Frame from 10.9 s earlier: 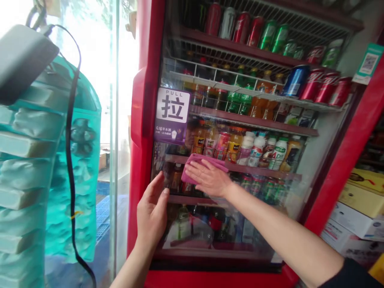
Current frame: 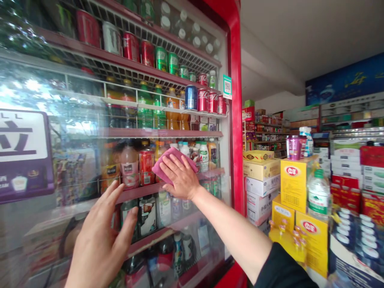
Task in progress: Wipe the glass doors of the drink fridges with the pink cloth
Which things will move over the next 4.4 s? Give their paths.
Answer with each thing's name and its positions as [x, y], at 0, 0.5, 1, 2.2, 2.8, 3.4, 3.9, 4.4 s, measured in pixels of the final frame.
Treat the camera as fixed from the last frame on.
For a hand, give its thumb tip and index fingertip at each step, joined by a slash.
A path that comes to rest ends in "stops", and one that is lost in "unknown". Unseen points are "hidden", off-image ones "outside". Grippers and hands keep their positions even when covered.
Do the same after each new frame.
pink cloth: [173, 165] [226, 145] [152, 139] [34, 102] [9, 214] [102, 214] [67, 271] [132, 231]
left hand: [134, 211]/[124, 184] [120, 216]/[108, 186] [91, 220]/[77, 186] outside unknown
right hand: [159, 188]/[157, 165] [219, 142]/[230, 140] [129, 151]/[144, 125] outside outside [77, 236]/[88, 205] outside [103, 264]/[114, 232]

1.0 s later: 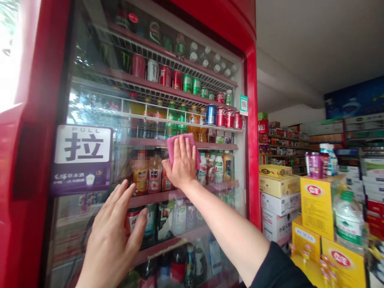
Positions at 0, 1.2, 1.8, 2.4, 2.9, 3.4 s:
pink cloth: [182, 150] [112, 122] [83, 201] [140, 211] [108, 258] [158, 232]
left hand: [144, 212]/[137, 184] [20, 253]/outside outside outside outside outside/[79, 271]
right hand: [164, 159]/[177, 139] [85, 127]/[96, 104] [43, 237]/[50, 202] [121, 227]/[130, 202] outside/[74, 277] [135, 258]/[144, 230]

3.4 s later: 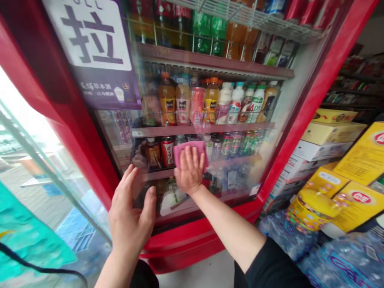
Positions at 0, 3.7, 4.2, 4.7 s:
pink cloth: [191, 154] [275, 81] [271, 70] [295, 65]
right hand: [175, 168]/[178, 151] [252, 86]/[275, 67] [251, 88]/[265, 59] [277, 62]/[301, 54]

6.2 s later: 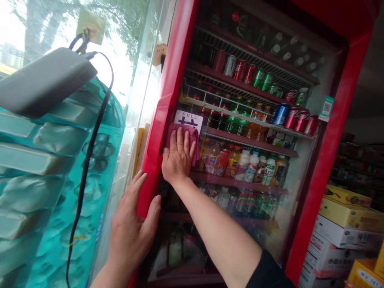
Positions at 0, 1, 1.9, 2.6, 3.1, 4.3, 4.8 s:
pink cloth: [183, 142] [196, 183] [191, 189] [281, 196] [244, 194] [264, 171] [304, 164]
left hand: [158, 197]/[148, 173] [191, 206]/[180, 186] [200, 213]/[191, 188] [244, 217]/[234, 196] [252, 217]/[242, 195] unknown
right hand: [166, 149]/[172, 132] [183, 197]/[185, 178] [183, 207]/[177, 191] [265, 199]/[274, 188] [240, 209]/[234, 195] [256, 183]/[258, 167] [293, 160]/[305, 156]

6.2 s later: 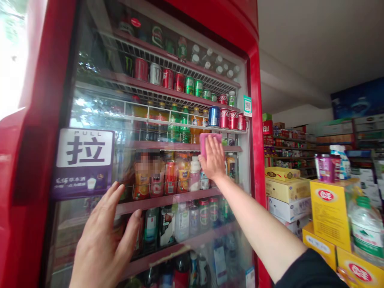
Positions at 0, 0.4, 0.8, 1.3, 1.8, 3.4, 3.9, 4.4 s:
pink cloth: [211, 146] [200, 144] [130, 134] [77, 170] [91, 220] [170, 232] [218, 211] [177, 209]
left hand: [136, 214]/[123, 186] [84, 228]/[65, 198] [28, 250]/outside outside outside unknown
right hand: [201, 155]/[207, 139] [186, 145]/[201, 135] [103, 141]/[118, 119] [39, 194]/[46, 162] [57, 259]/[49, 229] [173, 260]/[163, 251] [206, 226]/[207, 207] [158, 225]/[167, 201]

